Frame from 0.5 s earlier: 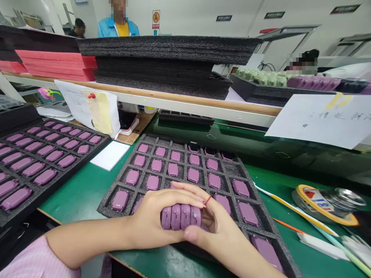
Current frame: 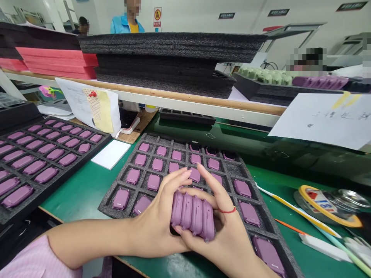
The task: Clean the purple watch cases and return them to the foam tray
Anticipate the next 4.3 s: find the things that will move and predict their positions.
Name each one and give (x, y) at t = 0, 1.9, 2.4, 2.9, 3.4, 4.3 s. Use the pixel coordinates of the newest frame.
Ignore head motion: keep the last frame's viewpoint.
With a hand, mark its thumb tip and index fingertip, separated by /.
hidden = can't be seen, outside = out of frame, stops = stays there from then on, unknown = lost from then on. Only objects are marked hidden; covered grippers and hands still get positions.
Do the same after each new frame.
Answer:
stack of purple watch cases: (190, 214) (169, 204) (167, 199) (168, 203) (168, 194) (170, 198)
purple watch case: hidden (190, 212) (187, 207) (189, 205) (181, 141) (171, 142)
left hand: (200, 246)/(189, 172) (178, 193)/(206, 205) (184, 200)/(194, 195) (180, 188)/(198, 206) (175, 176)/(178, 187) (173, 172)/(181, 191)
right hand: (179, 220)/(201, 165) (253, 239)/(218, 212) unknown

